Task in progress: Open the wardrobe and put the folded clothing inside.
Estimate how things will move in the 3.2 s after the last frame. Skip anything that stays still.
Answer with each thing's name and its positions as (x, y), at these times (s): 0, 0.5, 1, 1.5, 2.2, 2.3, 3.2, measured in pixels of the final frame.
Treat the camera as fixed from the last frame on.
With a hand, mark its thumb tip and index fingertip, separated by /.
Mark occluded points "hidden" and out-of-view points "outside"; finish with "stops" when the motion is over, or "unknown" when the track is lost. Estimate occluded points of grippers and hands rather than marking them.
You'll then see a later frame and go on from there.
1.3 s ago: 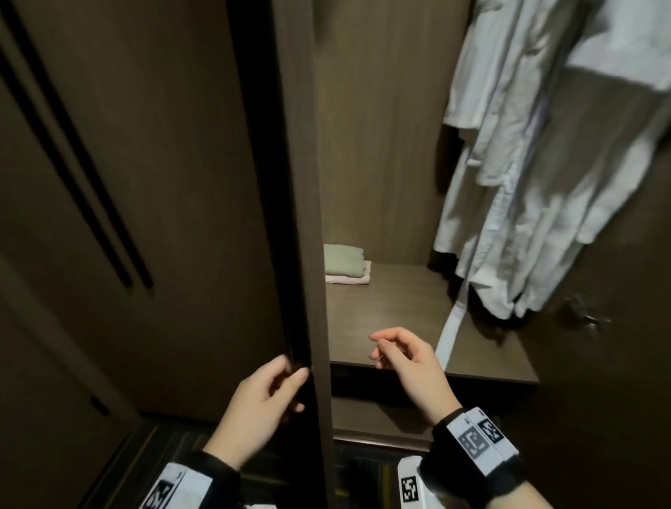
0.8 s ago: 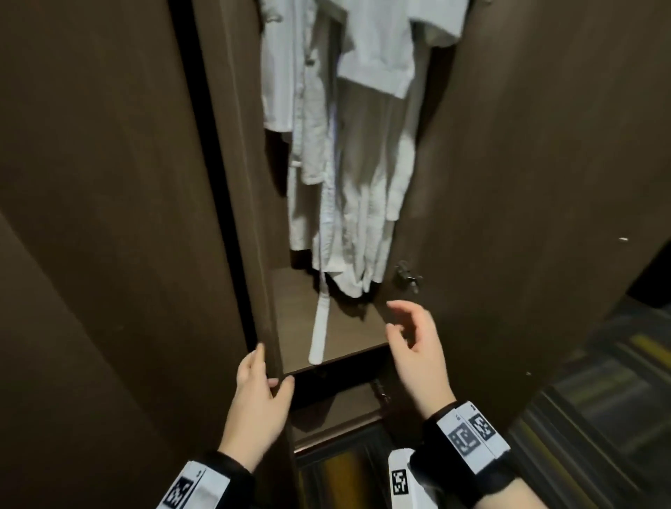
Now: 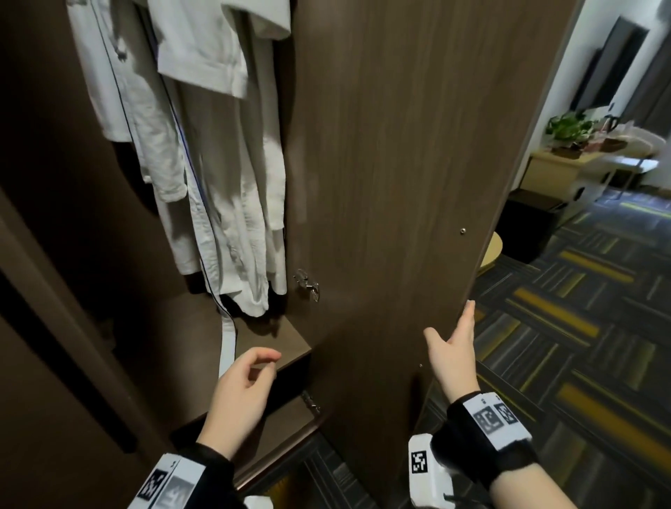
brown wooden wardrobe door with black handle: (52, 378) (52, 378) (52, 378) (52, 378) outside outside outside
brown wooden wardrobe door with black handle: (404, 210) (400, 210) (341, 212) (249, 187) (222, 150) (222, 149) (227, 146)
left hand: (271, 364)/(283, 360) (258, 363)/(272, 359) (171, 396)/(186, 391) (70, 381)/(70, 363) (106, 300)/(101, 312) (106, 298)/(101, 309) (108, 286)/(101, 297)
right hand: (427, 325)/(472, 296) (434, 304)/(440, 310) (330, 338)/(328, 330) (193, 326)/(207, 335) (140, 289)/(156, 294) (136, 286)/(151, 288) (131, 276)/(148, 280)

